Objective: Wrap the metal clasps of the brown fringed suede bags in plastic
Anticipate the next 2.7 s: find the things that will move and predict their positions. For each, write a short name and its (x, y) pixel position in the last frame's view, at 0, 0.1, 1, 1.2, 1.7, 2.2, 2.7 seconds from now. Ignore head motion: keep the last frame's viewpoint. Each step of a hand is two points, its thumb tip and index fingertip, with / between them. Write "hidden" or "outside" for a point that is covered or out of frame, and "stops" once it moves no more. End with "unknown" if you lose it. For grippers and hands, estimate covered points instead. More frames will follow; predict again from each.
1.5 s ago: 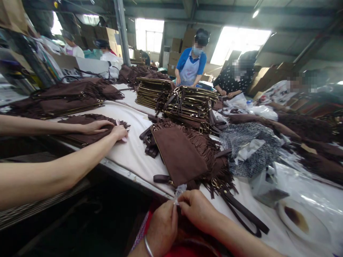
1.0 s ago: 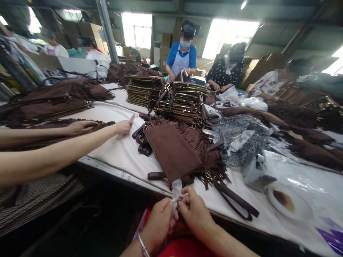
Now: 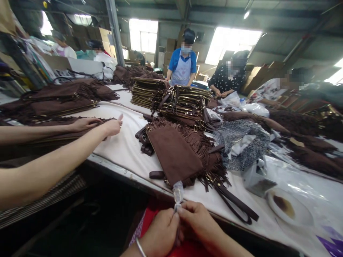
brown fringed suede bag: (175, 153) (175, 152) (175, 153) (175, 154) (177, 155) (180, 154) (185, 152)
small clear plastic wrap: (178, 194) (180, 195) (179, 196) (180, 195) (181, 194) (186, 193) (205, 187)
left hand: (185, 212)/(185, 229) (186, 220)/(184, 236) (177, 205)/(175, 211) (177, 205)/(177, 211) (179, 210)/(180, 219) (181, 219)/(185, 208) (187, 197)/(188, 191)
right hand: (178, 208)/(179, 216) (179, 207)/(182, 214) (181, 208)/(183, 217) (178, 207)/(185, 217) (184, 211)/(184, 217) (188, 212)/(186, 218) (207, 198)/(210, 209)

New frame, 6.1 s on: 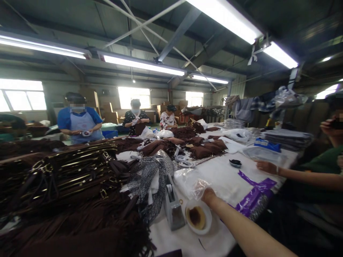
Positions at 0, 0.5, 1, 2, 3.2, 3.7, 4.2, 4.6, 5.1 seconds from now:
small clear plastic wrap: (199, 188) (199, 193) outside outside outside outside outside outside outside
right hand: (194, 190)/(195, 186) (206, 196)/(208, 202) outside outside outside outside outside outside outside

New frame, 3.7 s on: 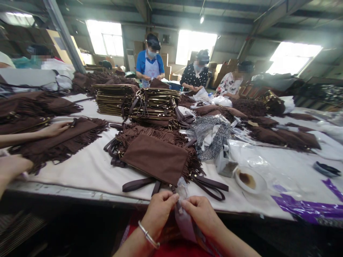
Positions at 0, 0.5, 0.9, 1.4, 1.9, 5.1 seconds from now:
small clear plastic wrap: (185, 221) (175, 217) (170, 207) (170, 200) (164, 195) hidden
left hand: (179, 194)/(176, 204) (172, 201)/(170, 211) (167, 193)/(167, 204) (174, 188)/(173, 196) (167, 195)/(167, 205) unknown
right hand: (181, 202)/(184, 214) (174, 192)/(176, 202) (172, 198)/(176, 207) (176, 203)/(173, 208) (170, 200)/(168, 200) (229, 175)/(228, 180)

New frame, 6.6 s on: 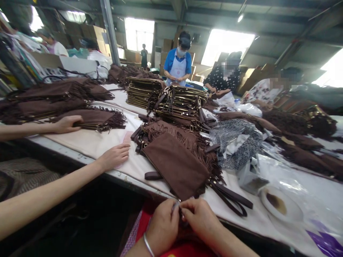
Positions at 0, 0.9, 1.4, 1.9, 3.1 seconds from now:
small clear plastic wrap: (177, 204) (182, 212) (182, 213) (184, 233) (185, 239)
left hand: (177, 205)/(181, 212) (184, 209)/(180, 219) (187, 213)/(185, 232) (176, 207)/(178, 224) (184, 219)/(185, 229)
right hand: (186, 211)/(179, 217) (187, 215)/(189, 218) (185, 213)/(186, 232) (184, 212)/(186, 224) (182, 219)/(184, 226)

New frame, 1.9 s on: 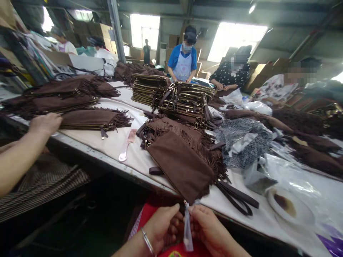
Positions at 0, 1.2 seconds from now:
left hand: (180, 201)/(181, 218) (187, 213)/(188, 222)
right hand: (188, 206)/(189, 218) (186, 212)/(188, 220)

